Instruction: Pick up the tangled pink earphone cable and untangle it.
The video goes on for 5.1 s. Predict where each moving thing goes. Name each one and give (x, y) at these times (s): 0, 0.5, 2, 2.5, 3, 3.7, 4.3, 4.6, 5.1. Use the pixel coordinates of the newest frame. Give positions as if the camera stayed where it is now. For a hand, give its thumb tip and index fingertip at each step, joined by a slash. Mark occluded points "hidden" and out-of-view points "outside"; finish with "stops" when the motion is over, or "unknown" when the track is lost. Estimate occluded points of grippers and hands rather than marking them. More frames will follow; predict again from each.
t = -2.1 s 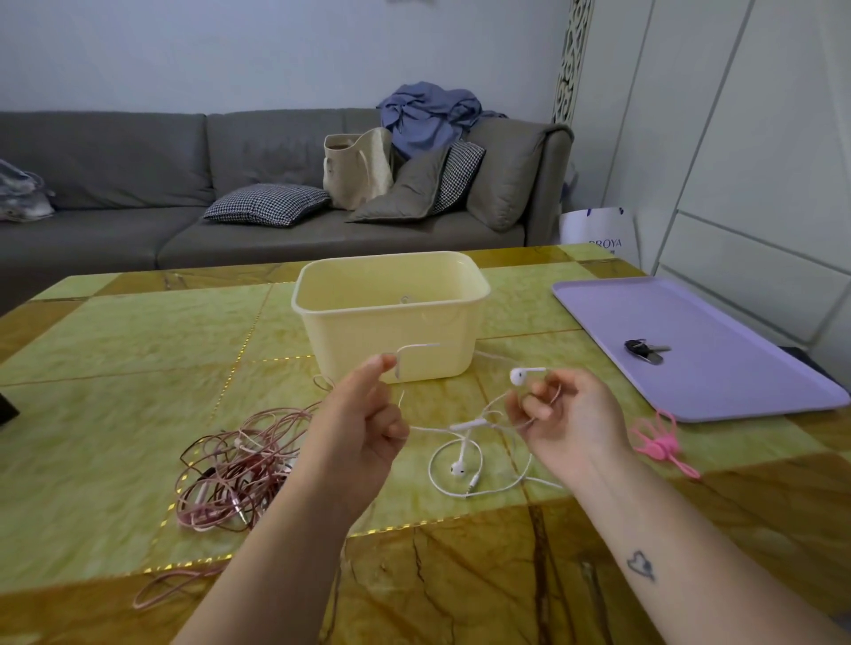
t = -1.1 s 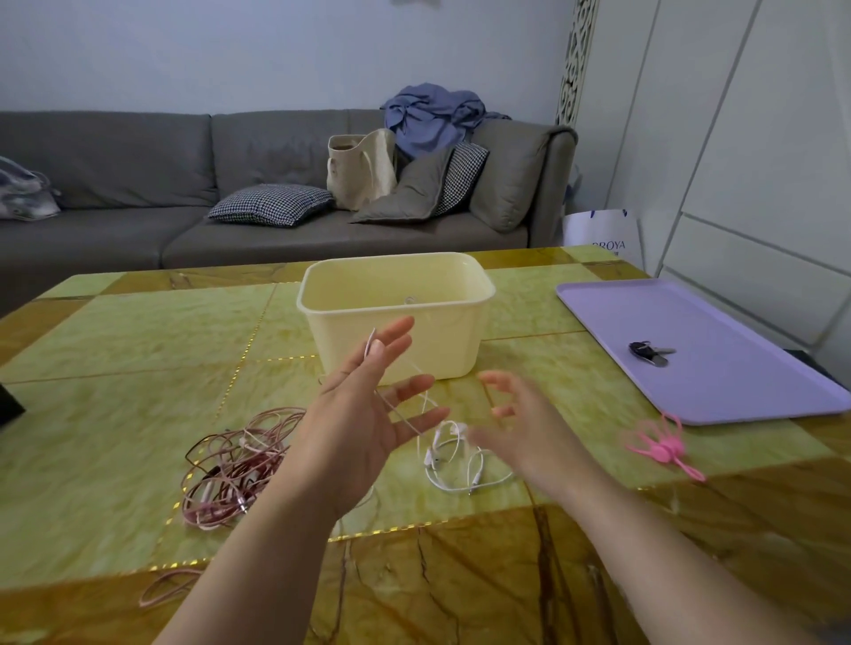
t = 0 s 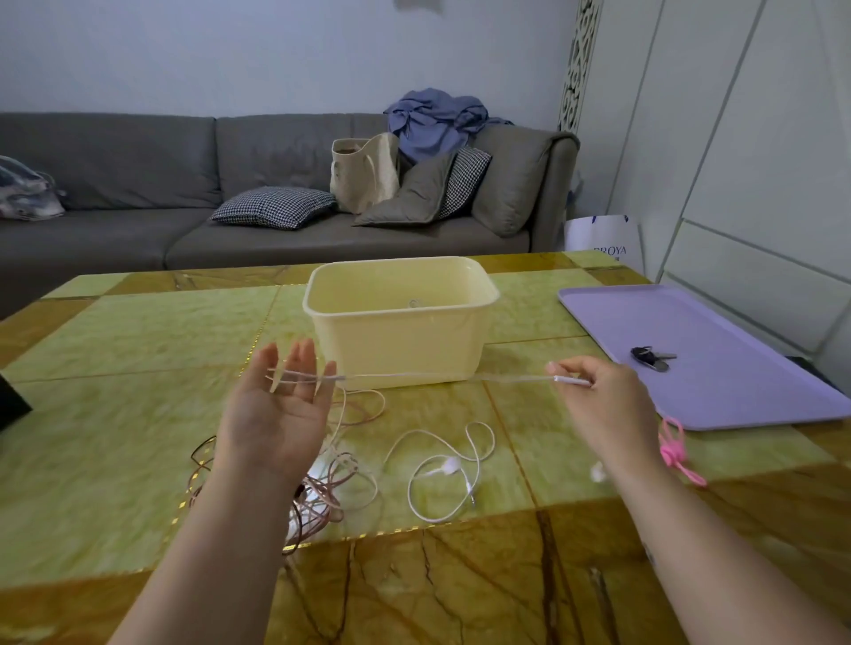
white earphone cable: (452, 380) (425, 471) (446, 401) (449, 478) (459, 383) (443, 328) (410, 444) (432, 438) (439, 374)
left hand: (275, 340)/(285, 338) (408, 373)/(445, 377) (349, 369)/(345, 351) (413, 405)/(423, 362) (403, 374)/(398, 379) (385, 319)/(400, 291) (392, 326)/(410, 284) (405, 331)/(416, 290) (399, 335)/(418, 303)
right hand: (548, 359)/(546, 371) (491, 501)/(467, 477) (488, 388)/(491, 391) (475, 455)/(472, 455) (498, 386)/(494, 393) (546, 368)/(544, 376) (441, 523)/(442, 518) (409, 492)/(424, 494) (527, 429)/(520, 421)

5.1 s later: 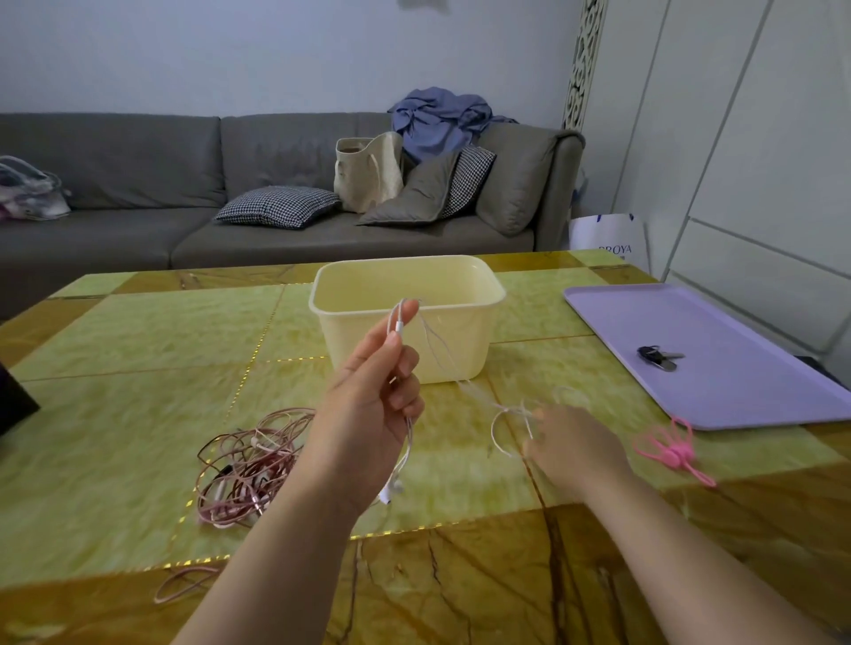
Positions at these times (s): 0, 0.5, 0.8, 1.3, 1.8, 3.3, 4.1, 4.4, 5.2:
white earphone cable: (445, 372) (454, 403) (471, 371) (475, 380) (456, 436) (462, 377) (464, 399) (453, 379) (442, 425)
left hand: (406, 334)/(425, 302) (452, 364)/(494, 369) (444, 371)/(483, 395) (420, 362)/(439, 395) (441, 382)/(461, 417) (401, 345)/(413, 385) (450, 399)/(465, 413) (424, 382)/(433, 382) (366, 420)/(367, 430)
right hand: (534, 429)/(526, 421) (457, 430)/(443, 392) (502, 395)/(514, 410) (522, 378)/(529, 412) (484, 397)/(436, 374) (494, 382)/(487, 401) (427, 430)/(435, 358) (491, 373)/(480, 387) (490, 405)/(484, 417)

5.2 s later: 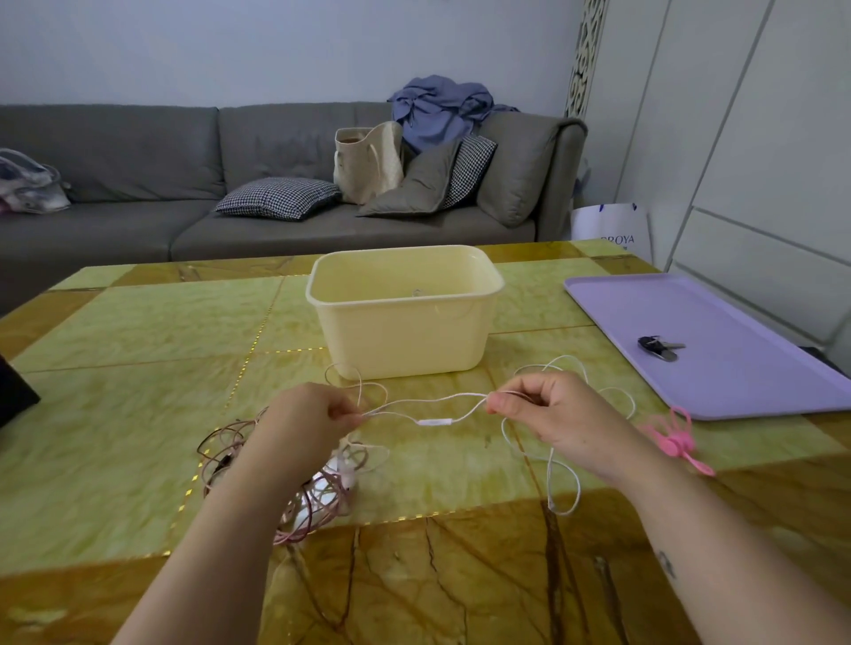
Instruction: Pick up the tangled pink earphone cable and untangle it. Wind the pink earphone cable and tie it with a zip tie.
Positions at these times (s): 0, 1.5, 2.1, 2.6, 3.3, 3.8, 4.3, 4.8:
white earphone cable: (439, 415) (428, 438) (446, 347) (461, 399) (350, 355) (423, 356) (481, 419) (384, 384)
left hand: (363, 410)/(364, 419) (418, 314)/(452, 362) (410, 285)/(440, 314) (428, 398)/(448, 435) (251, 303)/(259, 288) (327, 348)/(354, 346) (485, 368)/(541, 370) (377, 336)/(413, 327)
right hand: (486, 394)/(481, 407) (430, 347)/(432, 353) (465, 375)/(472, 388) (491, 388)/(495, 401) (481, 402)/(487, 417) (475, 319)/(473, 327) (500, 320)/(494, 325) (404, 415)/(415, 438)

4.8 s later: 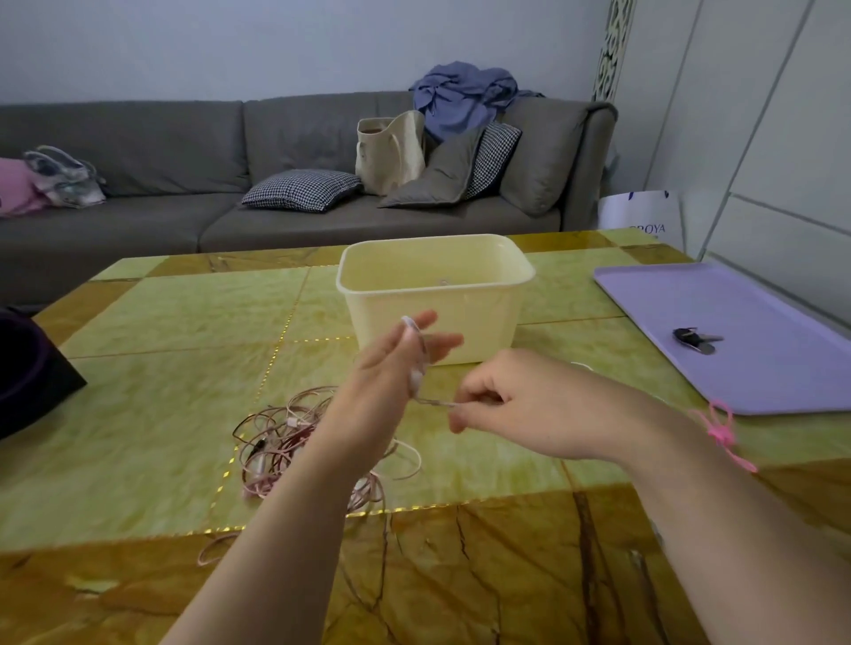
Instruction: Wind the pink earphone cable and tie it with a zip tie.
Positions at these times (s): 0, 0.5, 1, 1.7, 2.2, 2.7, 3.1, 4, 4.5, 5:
white earphone cable: (418, 372) (482, 402) (427, 373) (385, 340) (465, 385) (483, 387) (489, 389) (429, 369) (466, 408) (429, 373)
left hand: (409, 325)/(445, 316) (479, 348)/(524, 365) (422, 333)/(459, 342) (367, 303)/(388, 282) (460, 339)/(496, 357) (494, 380)/(516, 364) (481, 378)/(517, 355) (413, 336)/(452, 331) (465, 358)/(503, 383) (416, 334)/(456, 341)
right hand: (439, 403)/(449, 426) (480, 328)/(485, 356) (449, 367)/(445, 386) (427, 408)/(423, 424) (479, 303)/(482, 331) (470, 309)/(474, 338) (507, 280)/(503, 308) (449, 377)/(451, 406) (472, 343)/(479, 380) (448, 395)/(454, 418)

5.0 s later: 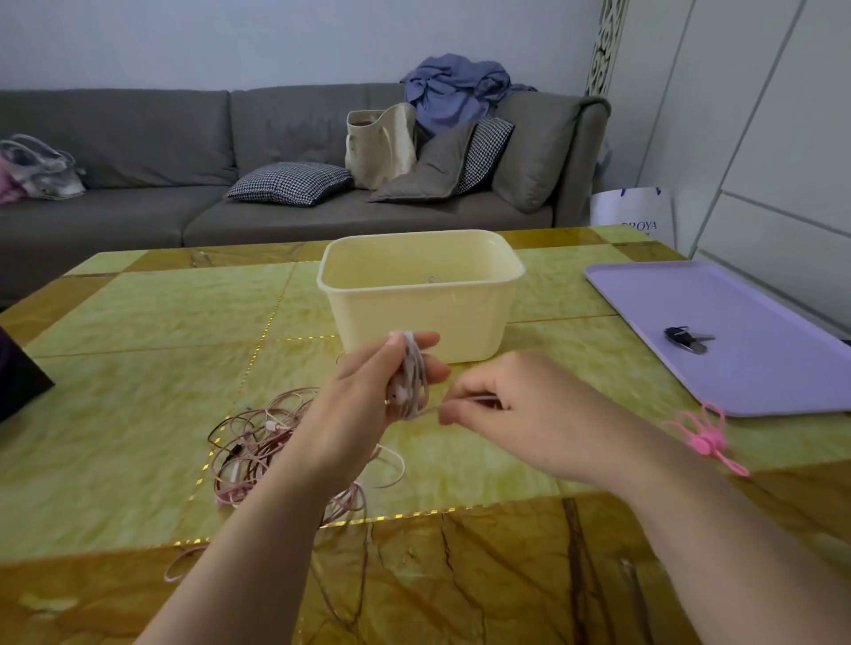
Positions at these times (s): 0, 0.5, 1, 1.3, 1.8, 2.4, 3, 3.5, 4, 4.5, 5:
white earphone cable: (411, 376) (452, 421) (431, 409) (435, 421) (435, 415) (448, 390) (455, 404) (510, 442) (591, 416) (690, 370) (651, 395)
left hand: (398, 334)/(441, 342) (456, 361)/(478, 395) (438, 348)/(437, 376) (446, 364)/(441, 391) (449, 352)/(458, 384) (445, 354)/(462, 380) (473, 374)/(506, 363) (532, 441)/(545, 443) (581, 418)/(573, 416) (670, 373)/(635, 380) (650, 403)/(633, 422)
right hand: (431, 401)/(437, 424) (458, 336)/(457, 364) (441, 387)/(416, 393) (444, 410)/(430, 414) (443, 400)/(445, 415) (439, 381)/(443, 408) (451, 384)/(451, 402) (518, 434)/(497, 417) (597, 400)/(594, 399) (703, 354)/(708, 355) (701, 445)/(696, 447)

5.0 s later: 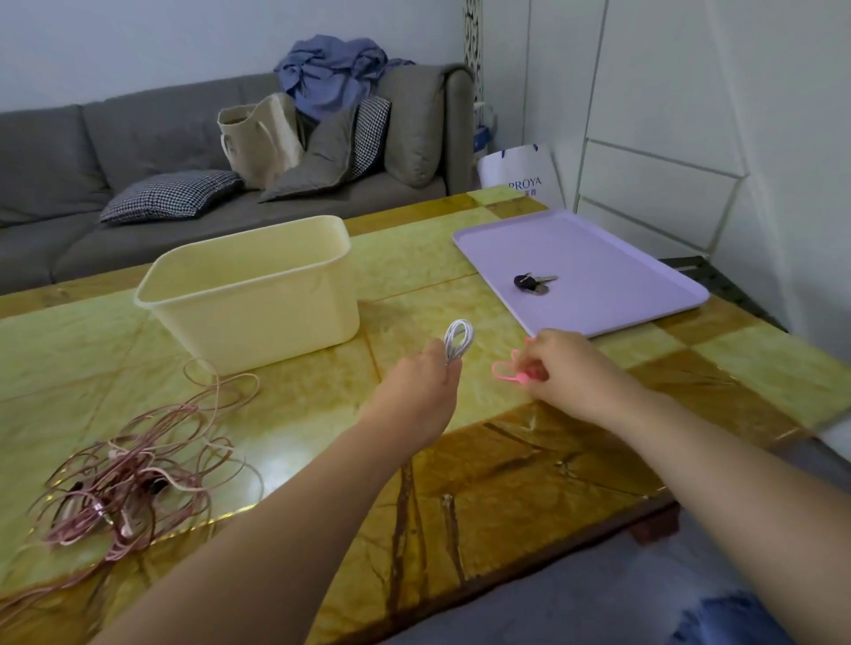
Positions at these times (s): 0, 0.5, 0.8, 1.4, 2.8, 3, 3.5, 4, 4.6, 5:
white earphone cable: (456, 343) (448, 342) (450, 338) (411, 367) (232, 404) (234, 405) (212, 409) (230, 421) (251, 434) (238, 391)
pink silicone cable tie: (521, 376) (521, 375) (515, 371) (457, 358) (253, 406) (255, 405) (265, 429) (259, 363) (243, 378) (234, 387)
left hand: (455, 351)/(445, 371) (449, 351)/(439, 375) (454, 347)/(445, 372) (420, 365)/(435, 387) (254, 388)/(267, 403) (259, 389)/(269, 402) (249, 398)/(242, 427) (254, 415)/(262, 431) (261, 421)/(273, 428) (241, 377)/(259, 379)
right hand: (520, 377)/(518, 380) (537, 368)/(532, 372) (515, 365)/(532, 374) (452, 356)/(457, 360) (262, 410)/(235, 403) (272, 406)/(241, 402) (258, 470)/(239, 400) (275, 338)/(264, 361) (245, 412)/(234, 424) (253, 384)/(251, 381)

